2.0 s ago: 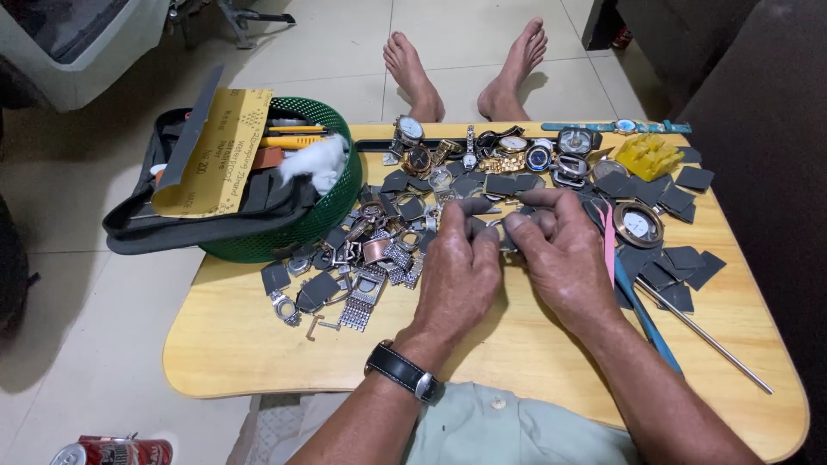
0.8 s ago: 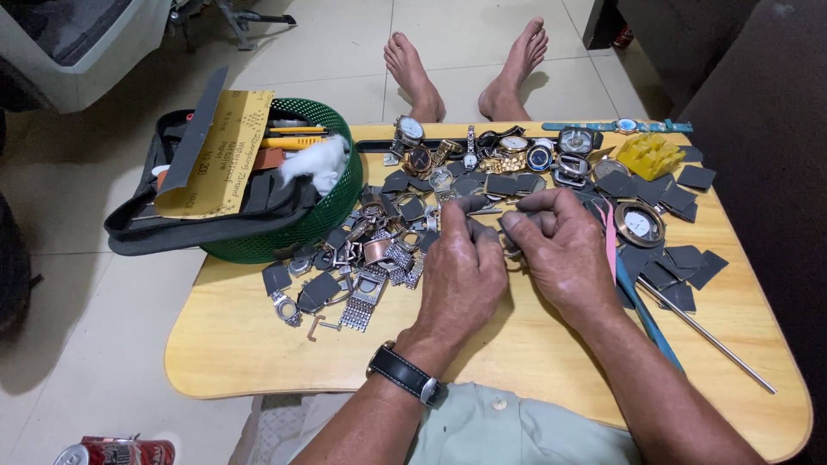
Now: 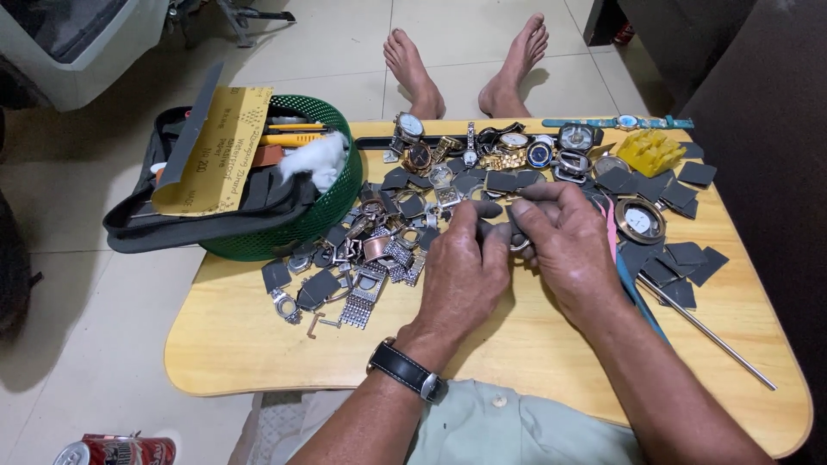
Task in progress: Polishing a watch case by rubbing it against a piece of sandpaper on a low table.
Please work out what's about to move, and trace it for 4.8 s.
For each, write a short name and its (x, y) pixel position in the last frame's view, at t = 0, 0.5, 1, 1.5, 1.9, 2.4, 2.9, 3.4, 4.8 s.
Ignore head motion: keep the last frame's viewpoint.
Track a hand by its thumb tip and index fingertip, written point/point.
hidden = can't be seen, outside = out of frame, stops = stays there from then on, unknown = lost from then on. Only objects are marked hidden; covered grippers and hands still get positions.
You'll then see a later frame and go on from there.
small silver watch case: (517, 242) (521, 239) (527, 233) (520, 233) (503, 231) (517, 232) (504, 228) stops
left hand: (494, 231)/(498, 209) (498, 229)/(503, 223) (505, 225)/(497, 217) (500, 233)/(513, 234) (482, 231)/(493, 234) (493, 225)/(506, 222) (490, 228)/(501, 218) (496, 232)/(505, 226) (488, 239)/(507, 232)

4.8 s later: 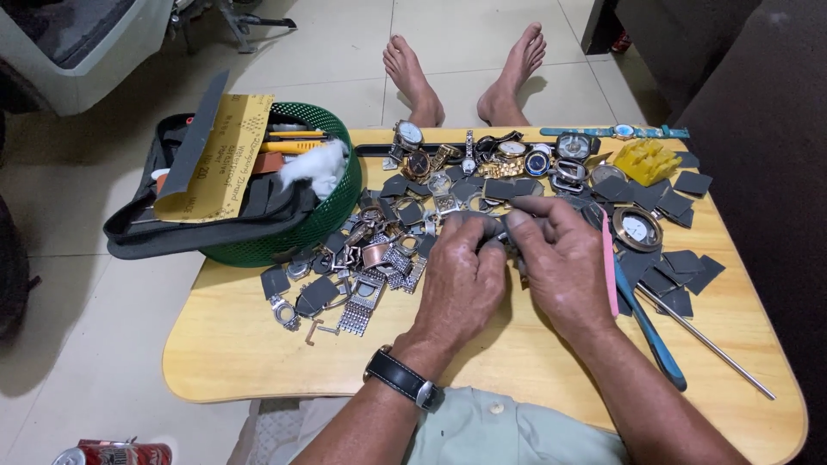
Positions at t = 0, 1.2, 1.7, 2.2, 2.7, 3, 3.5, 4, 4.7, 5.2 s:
small silver watch case: (500, 235) (508, 232) (507, 234) (511, 249) (516, 250) (523, 249) (512, 247) (515, 247) (514, 237) (508, 236)
left hand: (489, 247)/(507, 240) (510, 247)/(510, 223) (503, 242)/(502, 233) (495, 245)/(481, 210) (499, 241)/(494, 205) (501, 242)/(513, 241) (496, 239)/(507, 240) (496, 239)/(506, 238) (503, 240)/(511, 236) (497, 243)/(503, 235)
right hand: (519, 216)/(517, 202) (528, 219)/(531, 196) (521, 217)/(532, 200) (511, 223)/(519, 209) (520, 220)/(521, 197) (521, 212)/(524, 203) (514, 215)/(520, 203) (519, 213)/(523, 202) (527, 217)/(529, 206) (535, 211)/(541, 196)

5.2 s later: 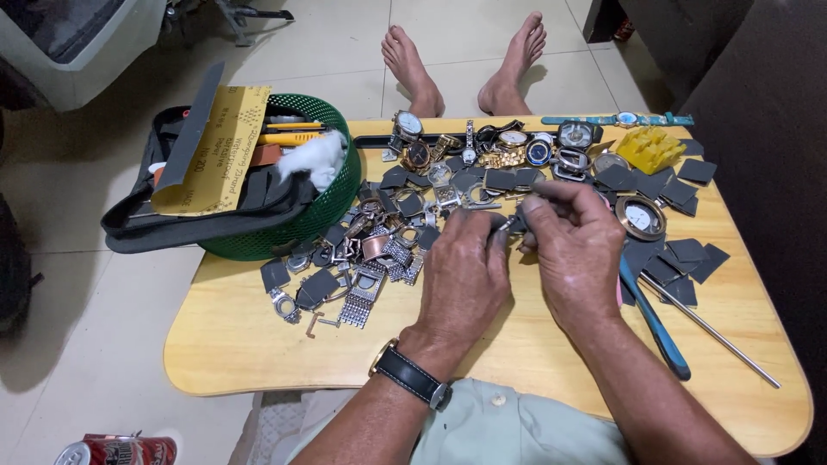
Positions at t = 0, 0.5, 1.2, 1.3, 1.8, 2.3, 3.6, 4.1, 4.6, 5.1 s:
right hand: (532, 199)/(538, 184) (518, 204)/(522, 194) (517, 211)/(518, 201) (513, 215)/(513, 204) (522, 211)/(530, 195) (526, 209)/(529, 203) (524, 208)/(535, 192) (519, 205)/(522, 197) (520, 215)/(513, 206) (518, 213)/(508, 201)

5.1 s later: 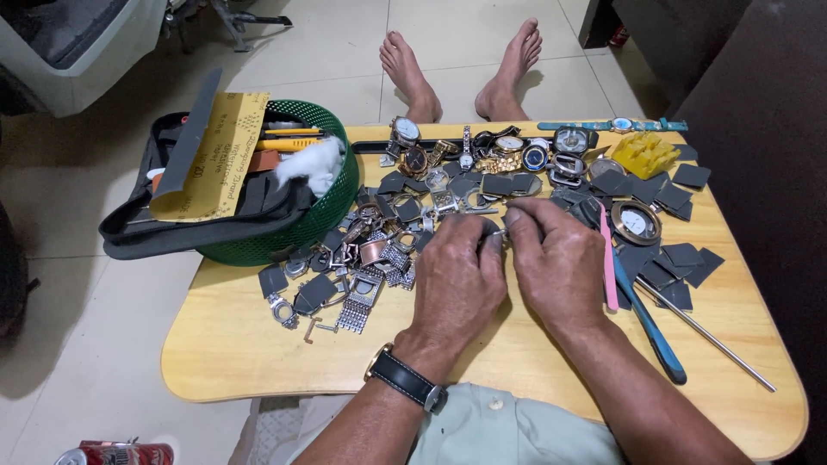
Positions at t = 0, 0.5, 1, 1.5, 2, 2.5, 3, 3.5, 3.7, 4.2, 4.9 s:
left hand: (488, 237)/(496, 235) (494, 238)/(500, 239) (488, 228)/(497, 225) (491, 231)/(500, 230) (493, 234)/(502, 232) (488, 225)/(501, 222) (502, 243)/(509, 232) (492, 238)/(503, 224) (475, 230)/(486, 220) (474, 229)/(471, 202) (472, 228)/(470, 200)
right hand: (514, 216)/(505, 205) (518, 218)/(508, 207) (527, 205)/(523, 194) (519, 210)/(516, 204) (516, 211)/(511, 205) (513, 206)/(510, 201) (509, 210)/(502, 202) (499, 203)/(503, 198) (498, 213)/(501, 205) (504, 218)/(513, 196) (502, 217)/(509, 195)

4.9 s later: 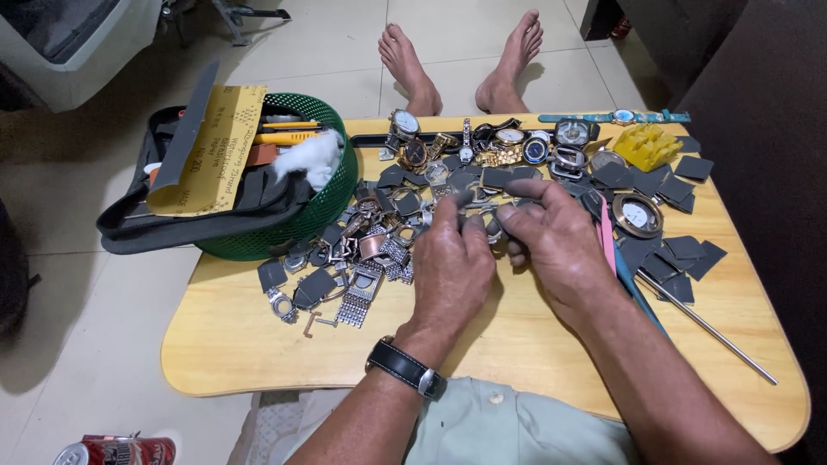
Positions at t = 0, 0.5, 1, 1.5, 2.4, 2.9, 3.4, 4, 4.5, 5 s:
small dark gray sandpaper piece: (503, 223) (501, 211) (499, 222) (498, 211) (504, 209) (499, 217) (505, 208) (500, 217) (503, 213) (509, 206)
left hand: (472, 222)/(470, 194) (478, 223)/(487, 218) (477, 220)/(487, 216) (483, 227)/(495, 224) (477, 225)/(491, 213) (470, 217)/(480, 214) (481, 216)/(489, 213) (487, 227)/(489, 228) (477, 216)/(482, 218) (483, 215)/(491, 220)
right hand: (502, 211)/(510, 189) (507, 200)/(504, 188) (502, 203)/(501, 190) (501, 200)/(502, 194) (507, 196)/(512, 184) (500, 204)/(503, 188) (508, 191)/(512, 185) (501, 202)/(505, 190) (503, 202)/(504, 186) (513, 191)/(514, 184)

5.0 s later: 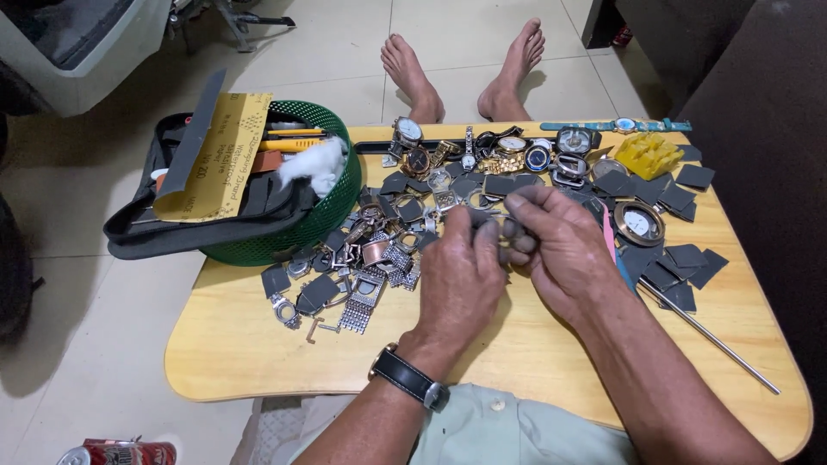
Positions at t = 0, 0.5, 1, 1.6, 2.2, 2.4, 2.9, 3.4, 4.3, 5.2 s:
small dark gray sandpaper piece: (510, 213) (513, 200) (506, 218) (505, 221) (498, 227) (496, 233) (495, 236) (498, 235) (512, 217) (511, 223)
left hand: (485, 222)/(493, 227) (486, 219)/(492, 225) (491, 231)/(497, 226) (493, 240)/(494, 233) (487, 243)/(487, 234) (485, 245)/(487, 236) (484, 245)/(476, 220) (489, 248)/(479, 222) (501, 238)/(497, 211) (492, 242)/(490, 197)
right hand: (515, 198)/(516, 191) (524, 196)/(519, 182) (509, 201)/(508, 189) (512, 207)/(509, 194) (506, 212)/(511, 207) (507, 219)/(509, 215) (507, 222)/(509, 214) (508, 222)/(507, 214) (520, 203)/(523, 198) (518, 207)/(524, 194)

